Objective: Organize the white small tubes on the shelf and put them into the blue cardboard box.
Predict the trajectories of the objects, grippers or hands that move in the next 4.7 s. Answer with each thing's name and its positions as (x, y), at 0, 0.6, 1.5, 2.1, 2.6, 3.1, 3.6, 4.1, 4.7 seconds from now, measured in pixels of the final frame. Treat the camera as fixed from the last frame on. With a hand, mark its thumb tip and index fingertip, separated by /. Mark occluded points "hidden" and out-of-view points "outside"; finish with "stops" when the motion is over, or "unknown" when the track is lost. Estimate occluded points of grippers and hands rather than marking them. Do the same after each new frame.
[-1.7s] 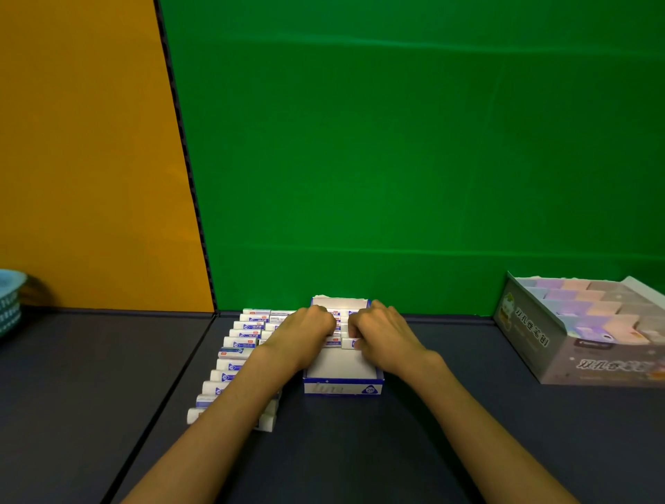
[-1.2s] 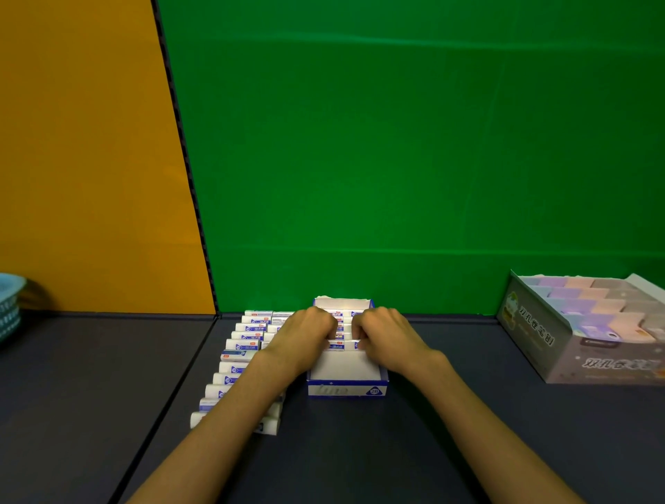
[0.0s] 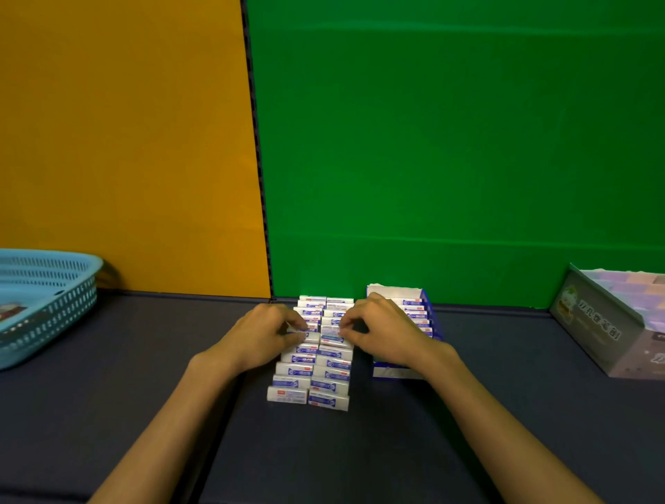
small white tube with blue label: (303, 337) (299, 326) (318, 303) (384, 315) (394, 326) (393, 337) (393, 339) hidden hidden
small white tube with blue label: (337, 341) (335, 340) (359, 321) (412, 336) (417, 341) (420, 340) (420, 341) hidden hidden
left hand: (306, 334)/(309, 325) (302, 335)/(301, 321) (334, 300)/(339, 298) (398, 313)/(399, 307) (405, 324)/(398, 313) (392, 334)/(392, 329) (387, 333)/(393, 330) (344, 318)/(346, 310) (298, 344)/(303, 336)
right hand: (341, 327)/(340, 326) (328, 347)/(331, 329) (354, 324)/(361, 309) (407, 333)/(408, 329) (414, 335)/(411, 328) (417, 332)/(415, 326) (416, 334)/(416, 328) (375, 322)/(372, 317) (327, 346)/(329, 337)

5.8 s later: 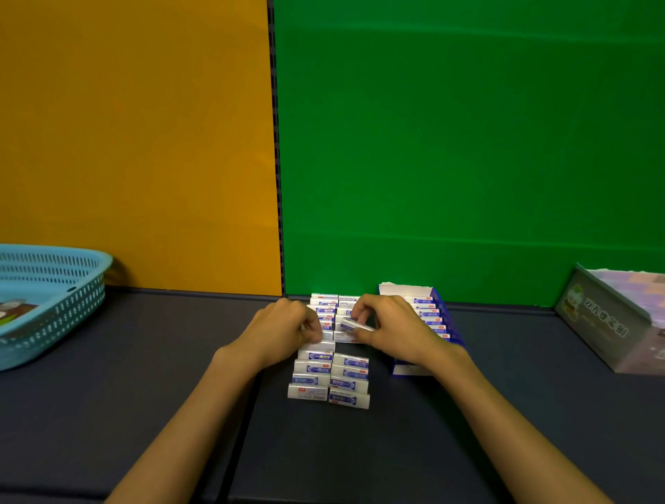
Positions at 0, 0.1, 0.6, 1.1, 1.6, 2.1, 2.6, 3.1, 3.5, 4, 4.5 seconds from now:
small white tube with blue label: (317, 346) (318, 347) (318, 345) (319, 345) (333, 326) (346, 300) (389, 308) (408, 338) (408, 344) stops
small white tube with blue label: (357, 326) (361, 325) (368, 317) (378, 322) (380, 312) (393, 314) (428, 329) (434, 344) (435, 347) (435, 348) hidden
left hand: (314, 333)/(317, 335) (320, 342)/(321, 337) (310, 337)/(322, 335) (320, 343)/(324, 333) (330, 322)/(334, 319) (352, 312)/(347, 298) (396, 312)/(394, 300) (409, 343)/(408, 325) (407, 349)/(408, 334) (401, 343)/(408, 332) (363, 316)/(361, 304)
right hand: (354, 331)/(353, 319) (357, 331)/(354, 316) (367, 325)/(358, 308) (370, 336)/(367, 317) (378, 317)/(371, 308) (391, 318)/(387, 308) (426, 334)/(420, 324) (435, 344)/(430, 334) (436, 345)/(429, 336) (434, 347)/(430, 334) (404, 322)/(399, 318)

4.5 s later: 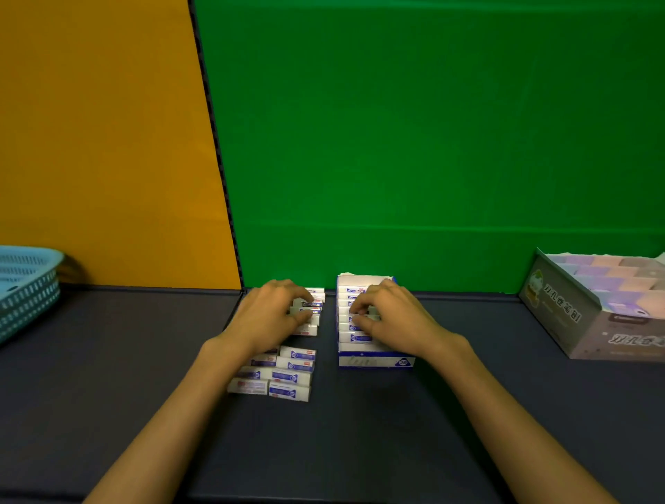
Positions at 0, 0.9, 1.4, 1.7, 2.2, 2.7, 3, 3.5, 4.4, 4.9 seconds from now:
small white tube with blue label: (283, 289) (283, 289) (285, 290) (284, 291) (288, 272) (342, 290) (360, 312) (358, 343) stops
small white tube with blue label: (311, 290) (309, 289) (311, 295) (310, 295) (321, 272) (369, 306) (382, 330) (390, 345) (388, 347) hidden
left hand: (313, 308)/(313, 296) (279, 286)/(281, 285) (281, 288)/(282, 285) (279, 291)/(282, 284) (286, 274)/(294, 268) (342, 293)/(347, 289) (358, 311)/(362, 308) (355, 338)/(360, 332) (366, 336)/(366, 316) (275, 293)/(280, 291)
right hand: (353, 313)/(350, 309) (317, 285)/(313, 286) (309, 291)/(308, 289) (309, 291)/(307, 285) (323, 276)/(315, 263) (368, 315)/(364, 301) (378, 334)/(373, 324) (395, 345)/(388, 340) (388, 348)/(385, 337) (328, 294)/(323, 293)

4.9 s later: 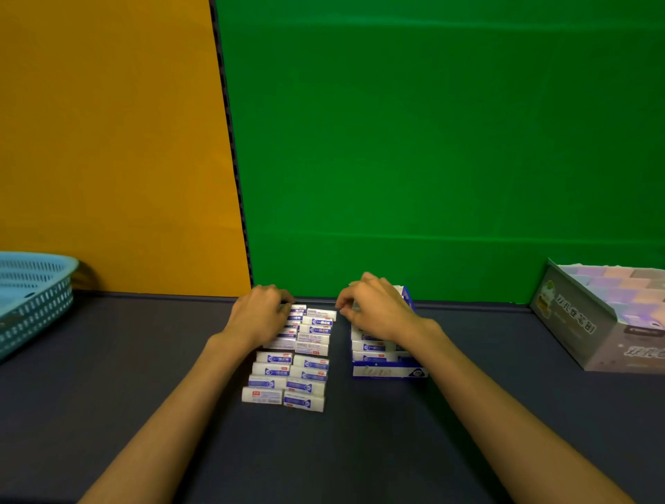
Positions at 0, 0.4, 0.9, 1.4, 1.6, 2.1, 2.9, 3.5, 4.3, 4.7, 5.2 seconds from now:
small white tube with blue label: (293, 309) (293, 307) (289, 297) (302, 288) (312, 286) (346, 297) (372, 350) (372, 357) (371, 355) (371, 355) hidden
small white tube with blue label: (321, 314) (320, 313) (322, 309) (333, 298) (341, 294) (381, 306) (403, 357) (405, 359) (403, 356) (402, 356) hidden
left hand: (287, 302)/(292, 300) (289, 302)/(293, 305) (283, 295)/(284, 295) (298, 286)/(303, 280) (309, 285)/(314, 280) (345, 296)/(349, 292) (368, 344)/(372, 336) (359, 350)/(373, 348) (363, 346)/(375, 351) (363, 346)/(373, 348) (284, 311)/(290, 305)
right hand: (341, 303)/(335, 302) (329, 303)/(323, 301) (331, 310)/(323, 298) (340, 310)/(333, 293) (339, 308)/(333, 290) (367, 315)/(371, 306) (403, 357)/(398, 351) (410, 355)/(401, 355) (416, 352)/(402, 356) (410, 355)/(402, 357) (339, 310)/(335, 310)

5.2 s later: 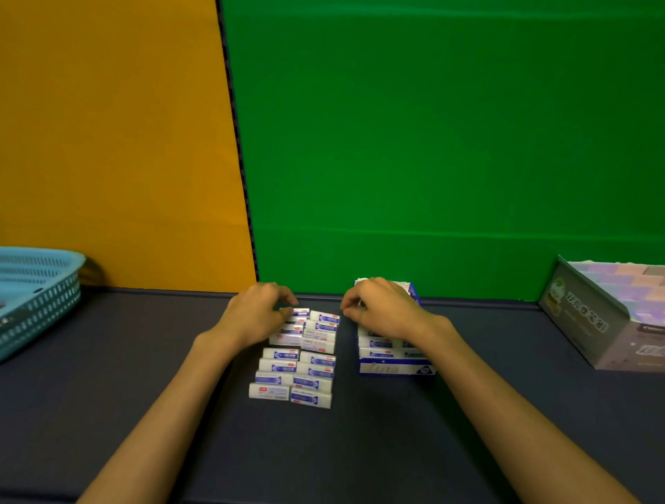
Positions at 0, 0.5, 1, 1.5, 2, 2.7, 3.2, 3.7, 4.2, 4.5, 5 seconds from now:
small white tube with blue label: (296, 313) (296, 313) (297, 299) (323, 276) (344, 269) (373, 287) (372, 293) (371, 293) (371, 293) (371, 293) hidden
small white tube with blue label: (324, 317) (322, 317) (323, 299) (337, 264) (380, 271) (399, 292) stops
left hand: (290, 307)/(296, 301) (294, 308)/(297, 306) (295, 296)/(295, 298) (322, 274)/(325, 273) (347, 275)/(347, 266) (362, 284)/(370, 282) (367, 288)/(373, 287) (371, 283)/(368, 274) (298, 316)/(304, 317) (291, 307)/(299, 306) (290, 316)/(295, 300)
right hand: (346, 306)/(341, 307) (324, 314)/(323, 308) (323, 299)/(321, 293) (334, 273)/(337, 262) (379, 277)/(378, 271) (405, 293)/(394, 289) (401, 293)/(396, 291) (386, 288)/(382, 283) (326, 321)/(320, 317) (325, 313)/(319, 311) (319, 322)/(322, 309)

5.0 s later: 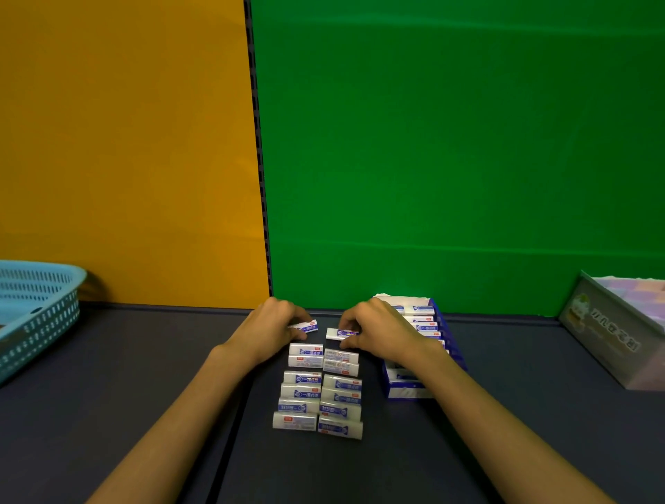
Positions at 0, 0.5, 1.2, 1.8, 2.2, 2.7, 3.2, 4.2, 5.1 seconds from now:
small white tube with blue label: (302, 327) (294, 318) (394, 307) (393, 312) (394, 313) hidden hidden hidden hidden
small white tube with blue label: (342, 335) (347, 319) (424, 312) stops
small white tube with blue label: (306, 349) (306, 349) (306, 349) (306, 349) (306, 349) (306, 349) (307, 346) (308, 337) (317, 322)
small white tube with blue label: (341, 355) (341, 355) (341, 355) (341, 355) (341, 355) (341, 355) (342, 351) (342, 340) (351, 313)
left hand: (307, 334)/(311, 317) (299, 322)/(294, 317) (395, 302)/(398, 289) (386, 314)/(392, 314) (390, 311)/(397, 305) (336, 317)/(339, 310) (303, 342)/(309, 340) (310, 339)/(313, 327) (320, 324)/(322, 308)
right hand: (339, 341)/(341, 327) (344, 322)/(341, 307) (421, 317)/(416, 303) (421, 320)/(415, 305) (422, 321)/(418, 308) (377, 320)/(374, 315) (347, 343)/(340, 341) (344, 345)/(343, 339) (366, 322)/(339, 317)

